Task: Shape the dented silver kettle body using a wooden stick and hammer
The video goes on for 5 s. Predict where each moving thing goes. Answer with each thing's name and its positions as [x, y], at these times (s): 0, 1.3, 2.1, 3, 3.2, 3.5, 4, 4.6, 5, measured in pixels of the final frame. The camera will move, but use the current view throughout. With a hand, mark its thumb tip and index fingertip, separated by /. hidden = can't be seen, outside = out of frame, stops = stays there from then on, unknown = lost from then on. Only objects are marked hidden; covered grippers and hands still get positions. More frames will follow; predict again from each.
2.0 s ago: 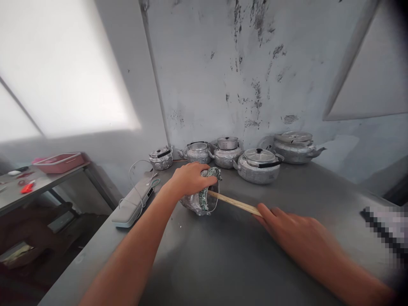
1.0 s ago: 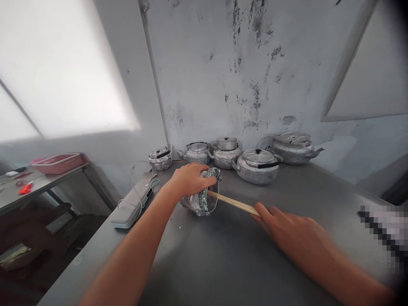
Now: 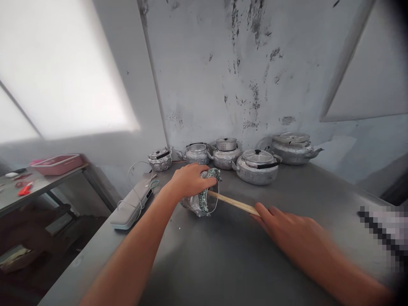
dented silver kettle with green-wrapped handle: [199, 198] [199, 197] [200, 196] [199, 197] [200, 198] [200, 197] [194, 198] [189, 200] [191, 200]
right hand: [260, 215]/[263, 215] [257, 218]/[263, 220] [260, 216]/[263, 216] [259, 216]/[263, 215] [259, 216]/[262, 215] [275, 222]/[245, 204] [287, 222]/[243, 210] [283, 226]/[253, 215] [268, 227]/[251, 209]

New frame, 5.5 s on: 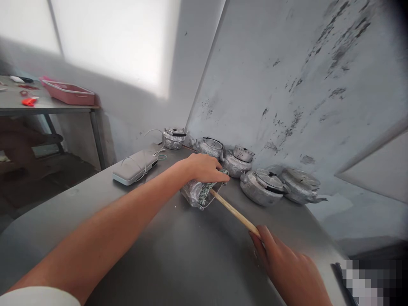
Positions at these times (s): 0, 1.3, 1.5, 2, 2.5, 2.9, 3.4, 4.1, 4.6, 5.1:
right hand: [257, 236]/[261, 241] [255, 237]/[257, 241] [256, 239]/[259, 241] [258, 235]/[259, 230] [259, 236]/[259, 231] [260, 236]/[260, 227] [260, 236]/[260, 228] [261, 235]/[260, 227] [260, 234]/[259, 228] [259, 234]/[259, 233]

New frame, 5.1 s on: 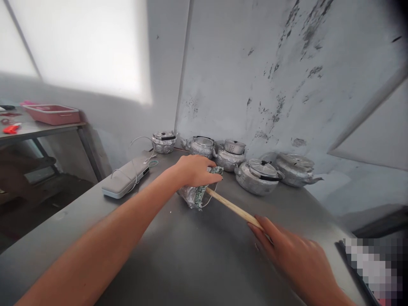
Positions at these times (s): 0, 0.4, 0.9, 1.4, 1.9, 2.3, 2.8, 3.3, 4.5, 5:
dented silver kettle with green-wrapped handle: [195, 190] [196, 191] [196, 191] [179, 171] [195, 196] [201, 202] [198, 202] [196, 196] [198, 190] [184, 182]
wooden-handled hammer: [243, 214] [243, 209] [244, 209] [309, 185] [265, 214] [263, 226] [263, 228] [264, 227] [299, 219] [280, 201]
left hand: [220, 177]/[215, 167] [220, 177]/[215, 167] [220, 177]/[215, 167] [172, 164]/[183, 153] [182, 174]/[216, 156] [187, 172]/[217, 155] [186, 169]/[213, 155] [183, 165]/[211, 151] [180, 165]/[214, 159] [207, 179]/[202, 167]
right hand: [257, 225]/[259, 224] [256, 225]/[259, 224] [257, 224]/[262, 226] [291, 205]/[288, 208] [245, 201]/[255, 222] [247, 212]/[251, 229] [241, 213]/[251, 231] [241, 213]/[252, 233] [272, 215]/[272, 243] [266, 200]/[273, 227]

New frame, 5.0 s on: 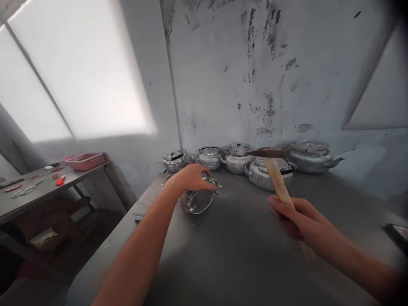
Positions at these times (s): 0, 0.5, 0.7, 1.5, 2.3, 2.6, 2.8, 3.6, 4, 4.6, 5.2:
wooden-handled hammer: [284, 196] [244, 217] [242, 217] [233, 212] [227, 214] [226, 213] [226, 211] [227, 212] [226, 210] [225, 214] [226, 210]
left hand: [216, 188]/[210, 178] [221, 179]/[206, 179] [220, 180]/[206, 180] [217, 185]/[208, 182] [223, 191]/[214, 178] stops
right hand: [268, 197]/[287, 222] [252, 230]/[265, 236] [250, 228]/[250, 226] [243, 225]/[235, 210] [234, 223]/[225, 209] [234, 222]/[223, 209] [234, 221]/[222, 208] [233, 221]/[225, 214] [233, 221]/[224, 211] [231, 220]/[222, 210] [231, 219]/[221, 208]

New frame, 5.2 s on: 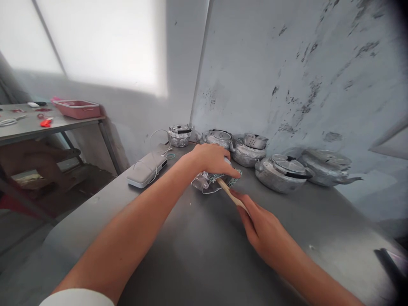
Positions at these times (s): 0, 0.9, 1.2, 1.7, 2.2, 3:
right hand: [238, 209]/[228, 195] [239, 211]/[229, 198] [240, 210]/[230, 199] [240, 209]/[231, 200] [241, 212]/[234, 205] [242, 209]/[237, 204]

